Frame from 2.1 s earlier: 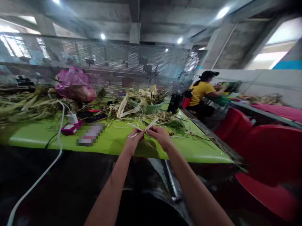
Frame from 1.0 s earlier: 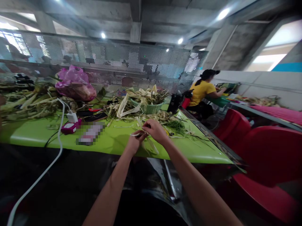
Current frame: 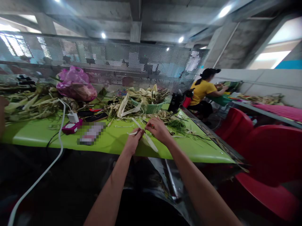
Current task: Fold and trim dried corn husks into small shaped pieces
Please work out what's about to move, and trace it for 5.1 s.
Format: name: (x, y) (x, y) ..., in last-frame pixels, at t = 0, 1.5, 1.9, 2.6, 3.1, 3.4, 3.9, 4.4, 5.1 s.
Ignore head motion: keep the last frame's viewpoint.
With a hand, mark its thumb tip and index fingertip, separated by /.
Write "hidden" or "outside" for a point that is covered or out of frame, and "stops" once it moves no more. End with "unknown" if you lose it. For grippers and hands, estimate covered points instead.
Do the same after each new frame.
right hand: (145, 127)/(147, 128) (143, 135)/(142, 140) (144, 137)/(145, 141) (146, 131)/(146, 132) (142, 134)/(141, 134) (147, 131)/(147, 130) (148, 135)/(145, 132) (146, 131)/(147, 133) (146, 132)/(146, 133)

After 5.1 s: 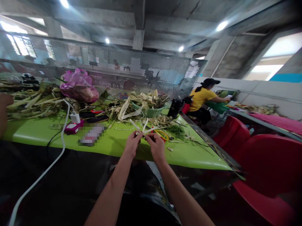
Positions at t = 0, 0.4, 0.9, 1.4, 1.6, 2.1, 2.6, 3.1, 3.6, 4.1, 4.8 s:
left hand: (144, 132)/(142, 134) (144, 132)/(142, 135) (149, 137)/(147, 136) (149, 138)/(148, 140) (148, 137)/(146, 139) (149, 136)/(147, 138) (150, 138)/(148, 138) (150, 139)/(149, 139) stops
right hand: (146, 135)/(146, 137) (149, 134)/(149, 134) (146, 133)/(148, 132) (148, 130)/(148, 130) (150, 128)/(151, 129) (146, 135)/(145, 136) (150, 134)/(149, 136) (150, 135)/(151, 137) (151, 134)/(151, 136) (150, 134)/(151, 136) (148, 136)/(148, 135)

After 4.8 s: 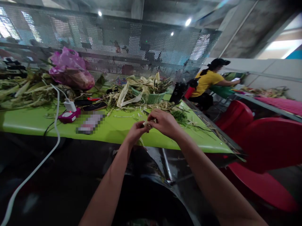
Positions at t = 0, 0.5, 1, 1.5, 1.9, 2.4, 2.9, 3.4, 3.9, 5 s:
folded corn husk strips: (147, 124) (144, 124) (145, 125) (144, 123) (142, 117) (142, 116) (142, 116) (143, 117) (144, 120) (151, 125)
left hand: (152, 127)/(150, 127) (152, 126)/(150, 128) (153, 127)/(151, 129) (152, 125)/(149, 127) (143, 113)/(142, 114) (144, 114)/(144, 113) (146, 115)/(144, 115) (145, 117)/(142, 117) (146, 119)/(143, 121) (152, 124)/(153, 125)
right hand: (150, 122)/(149, 121) (148, 123)/(145, 124) (148, 123)/(142, 118) (148, 123)/(143, 116) (143, 125)/(141, 123) (143, 123)/(141, 121) (144, 124)/(143, 125) (148, 126)/(149, 124) (152, 121)/(152, 124) (158, 118)/(161, 118)

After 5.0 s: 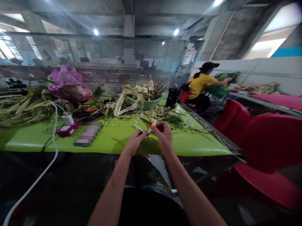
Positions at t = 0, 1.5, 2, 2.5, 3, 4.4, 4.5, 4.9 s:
folded corn husk strips: (146, 132) (140, 129) (144, 130) (139, 128) (139, 128) (143, 129) (144, 129) (145, 130)
left hand: (147, 132)/(149, 132) (141, 128)/(141, 131) (145, 130)/(147, 130) (141, 128)/(143, 126) (141, 128)/(143, 126) (143, 129)/(144, 128) (144, 130)/(146, 128) (148, 131)/(149, 131)
right hand: (152, 125)/(156, 125) (150, 127)/(151, 129) (145, 124)/(147, 127) (150, 125)/(150, 127) (143, 132)/(144, 135) (146, 128)/(145, 127) (146, 126)/(145, 127) (147, 123)/(150, 121)

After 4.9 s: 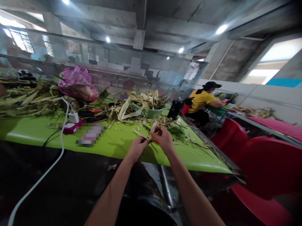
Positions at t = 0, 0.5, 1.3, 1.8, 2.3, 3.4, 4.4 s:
folded corn husk strips: (149, 137) (146, 138) (144, 134) (145, 135) (145, 135) (147, 137) (147, 137)
left hand: (152, 140)/(152, 139) (153, 140)/(151, 142) (145, 134)/(147, 135) (145, 136)/(147, 135) (136, 132)/(138, 129) (148, 138)/(147, 139) (148, 138)/(148, 137)
right hand: (151, 131)/(154, 129) (145, 135)/(145, 135) (150, 132)/(150, 132) (151, 135)/(151, 136) (150, 138)/(151, 139) (154, 133)/(153, 131) (149, 136)/(149, 137)

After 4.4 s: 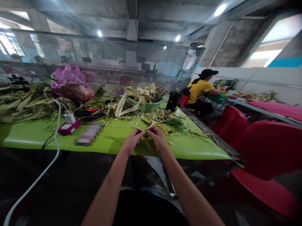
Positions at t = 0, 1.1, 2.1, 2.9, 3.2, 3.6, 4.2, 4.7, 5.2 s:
folded corn husk strips: (145, 131) (142, 129) (136, 127) (134, 127) (135, 128) (140, 128) stops
left hand: (145, 132)/(146, 131) (139, 126)/(140, 129) (136, 126)/(135, 125) (135, 125)/(135, 125) (138, 126)/(135, 125) (140, 129)/(140, 127) (141, 128)/(138, 128) (143, 129)/(143, 130) (141, 128)/(141, 131)
right hand: (147, 130)/(147, 131) (147, 129)/(147, 131) (147, 130)/(147, 129) (142, 137)/(138, 130) (138, 138)/(134, 136) (143, 127)/(144, 129) (142, 131)/(142, 130) (145, 129)/(145, 125) (144, 129)/(143, 128)

